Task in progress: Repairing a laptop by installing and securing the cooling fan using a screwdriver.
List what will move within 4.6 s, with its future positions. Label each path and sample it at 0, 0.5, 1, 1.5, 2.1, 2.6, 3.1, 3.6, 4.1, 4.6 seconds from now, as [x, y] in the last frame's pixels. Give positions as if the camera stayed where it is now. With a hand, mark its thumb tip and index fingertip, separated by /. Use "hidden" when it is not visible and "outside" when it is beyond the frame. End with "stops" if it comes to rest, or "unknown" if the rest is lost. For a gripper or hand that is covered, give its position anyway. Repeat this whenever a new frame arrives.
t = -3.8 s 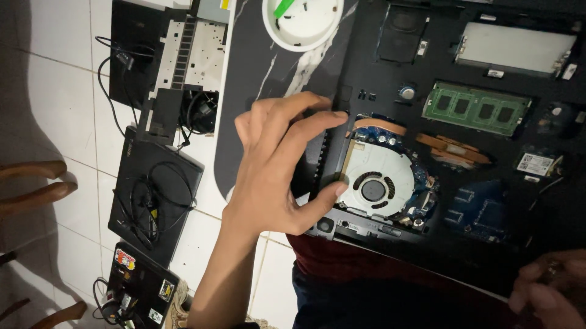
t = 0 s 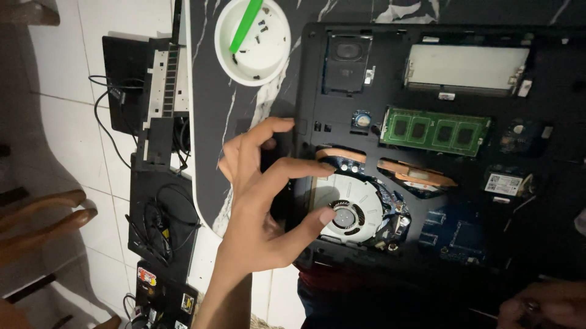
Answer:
dark metal precision screwdriver: [513, 316] [514, 313] [545, 286] [512, 298] [511, 307] [509, 299] [502, 300] [510, 312] [513, 314] [509, 304]
left hand: [334, 207]/[331, 174] [330, 208]/[327, 173] [302, 204]/[299, 144] [304, 206]/[298, 143] [308, 205]/[299, 140] [305, 208]/[294, 144] [306, 206]/[296, 142] [310, 205]/[301, 138] stops
right hand: [571, 297]/[563, 306] [561, 291]/[524, 288] [546, 270]/[522, 280] [532, 290]/[570, 248] [521, 296]/[559, 264] [520, 287]/[551, 252] [510, 286]/[546, 252] [518, 300]/[556, 267] [523, 298]/[557, 264] [522, 291]/[549, 254]

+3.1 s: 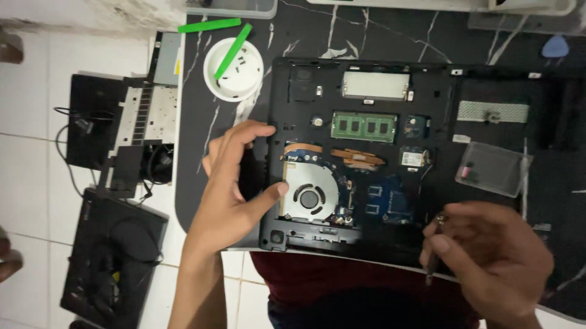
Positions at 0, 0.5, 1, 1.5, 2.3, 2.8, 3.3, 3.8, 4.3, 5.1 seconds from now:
dark metal precision screwdriver: [434, 249] [438, 250] [440, 250] [438, 248] [430, 228] [435, 243] [437, 245] [435, 244] [390, 236] [306, 237]
left hand: [283, 189]/[276, 135] [286, 190]/[279, 134] [287, 189]/[280, 134] [287, 189]/[279, 133] [287, 185]/[278, 130] [290, 179]/[277, 127] [287, 187]/[277, 131] stops
right hand: [437, 237]/[453, 207] [441, 240]/[457, 209] [444, 237]/[457, 206] [444, 236]/[454, 205] [433, 229]/[440, 199] [442, 228]/[451, 197] [443, 231]/[451, 200] [439, 232]/[444, 202] [398, 232]/[404, 206] [316, 259]/[304, 236]

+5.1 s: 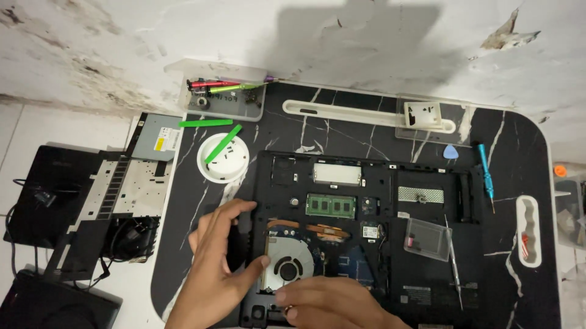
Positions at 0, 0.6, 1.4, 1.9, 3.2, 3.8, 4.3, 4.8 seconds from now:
dark metal precision screwdriver: [287, 311] [278, 314] [280, 307] [320, 252] [275, 298] [260, 303] hidden hidden
right hand: outside/[285, 310] [278, 319]/[275, 312] [283, 316]/[277, 295] [303, 269]/[306, 260] [276, 305]/[275, 297] [260, 312]/[261, 312] [259, 328]/[255, 323] [269, 327]/[256, 304]

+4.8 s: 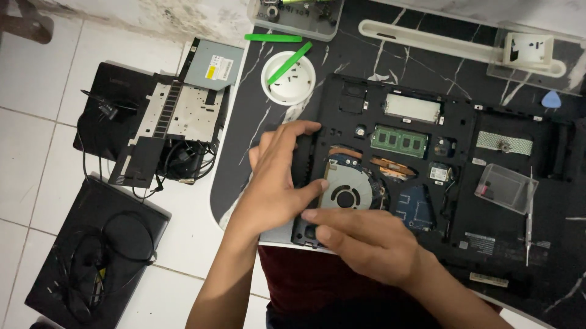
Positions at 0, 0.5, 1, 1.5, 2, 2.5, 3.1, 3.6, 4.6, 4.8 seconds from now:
right hand: [326, 242]/[313, 222] [330, 241]/[314, 221] [325, 249]/[320, 232] [319, 261]/[313, 228] [330, 249]/[330, 234] [324, 238]/[333, 233] [330, 240]/[326, 223] [338, 229]/[338, 218] [329, 227]/[328, 222] [329, 242]/[320, 230]

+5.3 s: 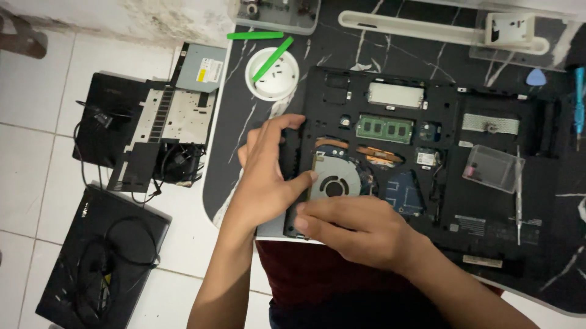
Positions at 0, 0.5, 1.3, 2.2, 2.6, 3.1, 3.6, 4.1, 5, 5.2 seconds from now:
dark metal precision screwdriver: hidden hidden hidden hidden hidden hidden hidden [321, 196] [561, 143] [585, 188]
left hand: [310, 177]/[305, 124] [310, 177]/[306, 125] [310, 177]/[305, 123] [309, 178]/[304, 123] [309, 177]/[305, 124] [308, 178]/[301, 124] [309, 178]/[301, 124] [310, 210]/[310, 197] [456, 192]/[463, 174] [530, 212]/[536, 184]
right hand: [309, 232]/[302, 220] [304, 229]/[310, 216] [300, 243]/[310, 230] [301, 224]/[313, 217] [299, 241]/[297, 217] [312, 217]/[308, 202] [310, 212]/[316, 198] [327, 202]/[322, 179] [546, 150]/[553, 123] outside

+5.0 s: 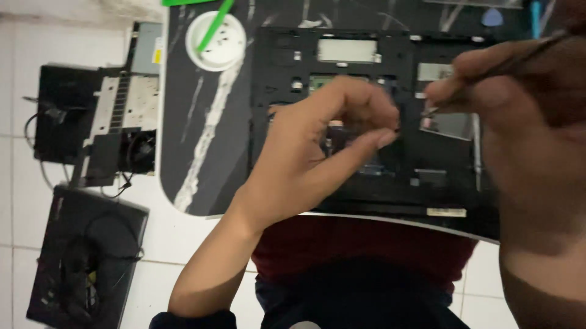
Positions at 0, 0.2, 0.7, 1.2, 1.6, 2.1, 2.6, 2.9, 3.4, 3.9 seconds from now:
dark metal precision screwdriver: [499, 71] [533, 121] [543, 181] [426, 133] [327, 158] [367, 192] hidden hidden hidden hidden
left hand: [385, 134]/[389, 113] [463, 146]/[464, 114] [488, 185]/[495, 154] [372, 161]/[363, 132] [278, 175]/[289, 151] [350, 196]/[347, 177] [354, 197]/[355, 194] [354, 204]/[344, 185] [313, 195]/[306, 168] [262, 166]/[285, 152]
right hand: [485, 82]/[490, 51] [556, 110]/[545, 88] [554, 189]/outside [414, 131]/[448, 95] [329, 157]/[330, 123] [385, 198]/[366, 177] [382, 224]/[374, 209] [387, 225]/[375, 211] [389, 226]/[374, 210] [386, 215]/[375, 204]

